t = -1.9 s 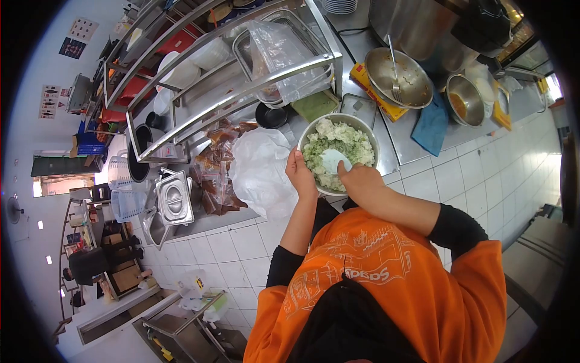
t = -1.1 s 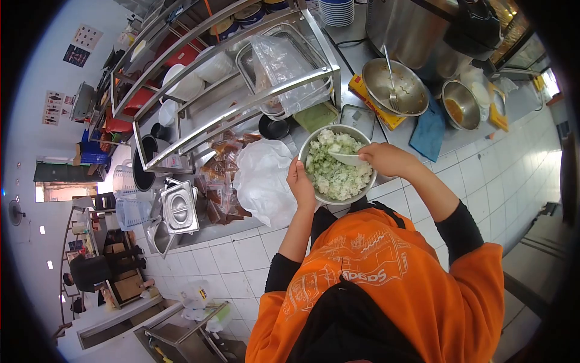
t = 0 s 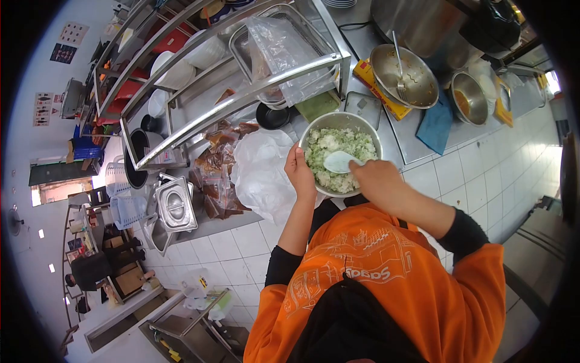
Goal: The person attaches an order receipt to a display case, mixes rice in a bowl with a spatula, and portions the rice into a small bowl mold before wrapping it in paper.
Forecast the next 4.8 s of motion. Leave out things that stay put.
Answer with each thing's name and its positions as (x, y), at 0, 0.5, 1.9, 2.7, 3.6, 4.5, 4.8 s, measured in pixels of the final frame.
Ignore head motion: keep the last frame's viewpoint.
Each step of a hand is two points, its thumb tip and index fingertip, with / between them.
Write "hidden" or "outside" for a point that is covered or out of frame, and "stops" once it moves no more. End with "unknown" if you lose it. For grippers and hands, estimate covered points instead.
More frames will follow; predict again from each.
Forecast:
white plastic rice spatula: (344, 162) (339, 160) (339, 165) (338, 160) (355, 147) (333, 166) (355, 148)
right hand: (365, 178)/(356, 165) (355, 172)/(351, 167) (360, 182)/(347, 163) (353, 168)/(342, 163) (369, 148)/(367, 144) (349, 167)/(344, 162) (365, 147)/(364, 142)

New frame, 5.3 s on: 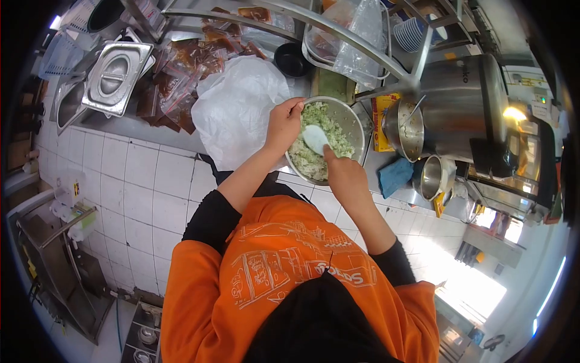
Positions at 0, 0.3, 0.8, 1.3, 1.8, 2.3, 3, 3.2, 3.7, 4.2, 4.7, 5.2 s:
white plastic rice spatula: (319, 142) (349, 132) (325, 155) (327, 170) (338, 150) (327, 136) (314, 144) (339, 152) (311, 146) (352, 135) (327, 149) (331, 154)
left hand: (301, 105)/(304, 103) (305, 103)/(309, 102) (310, 105)/(313, 103) (310, 106)/(313, 102) (308, 106)/(311, 102) (310, 101)/(313, 96) (286, 124)/(292, 114) (291, 120)/(297, 109) (295, 114)/(302, 104) (295, 112)/(302, 103) (295, 107)/(298, 99) (294, 108)/(298, 100)
right hand: (334, 164)/(328, 151) (362, 142)/(356, 137) (343, 178)/(333, 159) (352, 180)/(343, 173) (350, 154)/(345, 152) (337, 157)/(333, 142) (332, 160)/(328, 149) (355, 158)/(349, 159) (325, 163)/(324, 157) (362, 154)/(362, 139) (347, 170)/(338, 149) (357, 166)/(345, 154)

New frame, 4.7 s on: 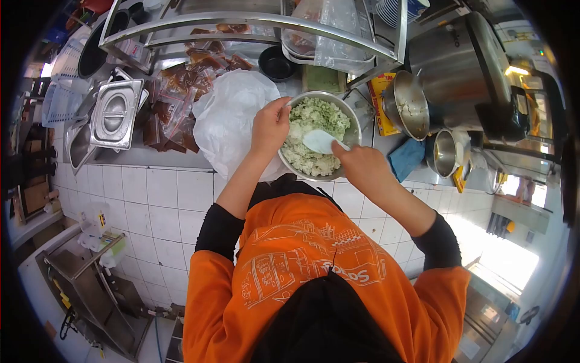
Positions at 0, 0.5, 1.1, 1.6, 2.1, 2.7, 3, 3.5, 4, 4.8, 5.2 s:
white plastic rice spatula: (325, 143) (330, 148) (318, 148) (327, 135) (313, 150) (301, 141) (323, 144) (324, 116) (323, 151) (311, 134) (336, 119)
right hand: (350, 161)/(337, 142) (358, 156)/(344, 146) (328, 154)/(326, 147) (347, 160)/(340, 142) (326, 169)/(320, 152) (316, 157)/(316, 150) (336, 152)/(332, 145) (339, 141)/(338, 122) (341, 174)/(334, 153) (329, 140)/(325, 132) (350, 137)/(347, 122)

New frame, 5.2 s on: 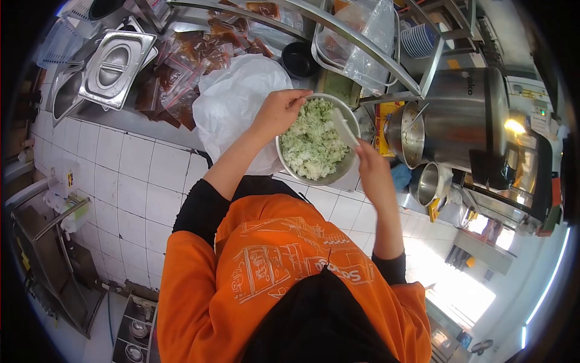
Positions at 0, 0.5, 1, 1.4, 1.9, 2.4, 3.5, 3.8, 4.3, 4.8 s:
white plastic rice spatula: (347, 132) (311, 148) (335, 157) (306, 160) (344, 145) (329, 150) (325, 135) (314, 157) (318, 167) (335, 155)
left hand: (303, 101)/(308, 93) (301, 100)/(307, 93) (294, 104)/(288, 88) (286, 131)/(284, 114) (282, 129)/(283, 114) (291, 112)/(292, 100) (301, 110)/(304, 100) (296, 105)/(298, 96) (303, 108)/(304, 96) (296, 123)/(297, 110)
right hand: (357, 153)/(357, 138) (326, 176)/(322, 155) (360, 167)/(356, 161) (318, 173)/(318, 169) (360, 156)/(354, 158) (348, 169)/(343, 158) (339, 163)/(340, 151) (329, 176)/(326, 161) (315, 180)/(316, 171) (344, 162)/(335, 165)

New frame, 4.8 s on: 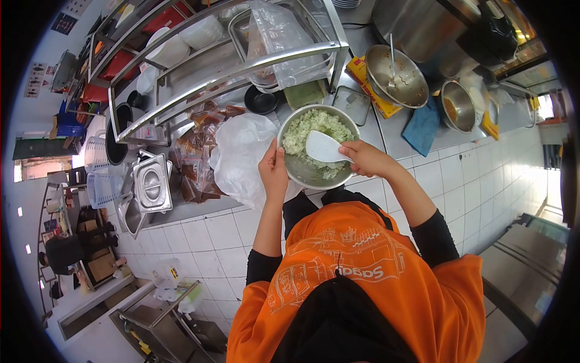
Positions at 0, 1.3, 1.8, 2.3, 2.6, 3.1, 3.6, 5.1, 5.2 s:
white plastic rice spatula: (331, 150) (312, 168) (306, 132) (324, 151) (331, 149) stops
small black bowl mold: (262, 99) (262, 99) (262, 99) (262, 99) (262, 99) (262, 99) (262, 99) (237, 175) (250, 201)
left hand: (280, 148)/(278, 137) (281, 142)/(278, 130) (280, 144)/(276, 130) (268, 139)/(267, 128) (246, 131)/(244, 132) (298, 141)/(288, 123) (287, 154)/(273, 119) (254, 220)/(213, 196) (277, 218)/(217, 183)
right hand: (341, 150)/(339, 156) (333, 176)/(330, 174) (326, 150)/(322, 138) (342, 160)/(327, 145) (378, 205)/(363, 221) (471, 267)/(449, 346) (428, 281)/(417, 341) (265, 191)/(256, 182) (280, 222)/(265, 213)

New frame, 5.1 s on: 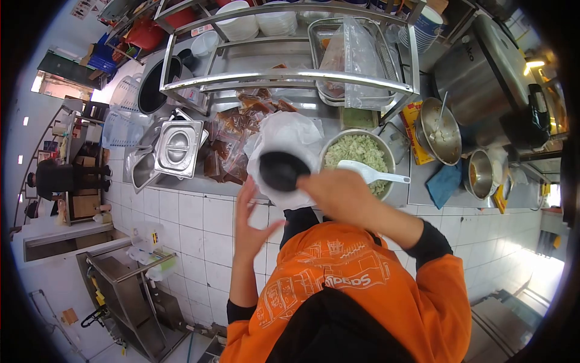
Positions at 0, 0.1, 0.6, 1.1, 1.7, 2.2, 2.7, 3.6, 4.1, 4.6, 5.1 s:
white plastic rice spatula: (366, 173) (366, 173) (364, 177) (369, 166) (371, 172) (395, 163) (371, 165) (362, 177) (386, 184) (366, 174) (394, 172)
small black bowl mold: (284, 171) (289, 200) (305, 154) (336, 138) (334, 134) (343, 165) (359, 171) (333, 164) (319, 149) (351, 142) (346, 157)
left hand: (286, 218)/(254, 182) (310, 223)/(264, 172) (325, 165)/(294, 147) (358, 155)/(324, 127) (357, 149)/(323, 126) (351, 184)/(336, 143) (365, 190)/(349, 148) (350, 192)/(335, 148) (338, 167)/(312, 136) (369, 161)/(340, 130) (351, 176)/(341, 138)
right hand: (309, 195)/(304, 184) (315, 228)/(305, 215) (378, 183)/(386, 176) (372, 166)/(378, 164) (372, 174)/(374, 172) (397, 167)/(405, 164) (394, 192)/(394, 183) (374, 189)/(381, 178) (401, 191)/(408, 187) (379, 189)/(382, 186) (403, 181)/(406, 180)

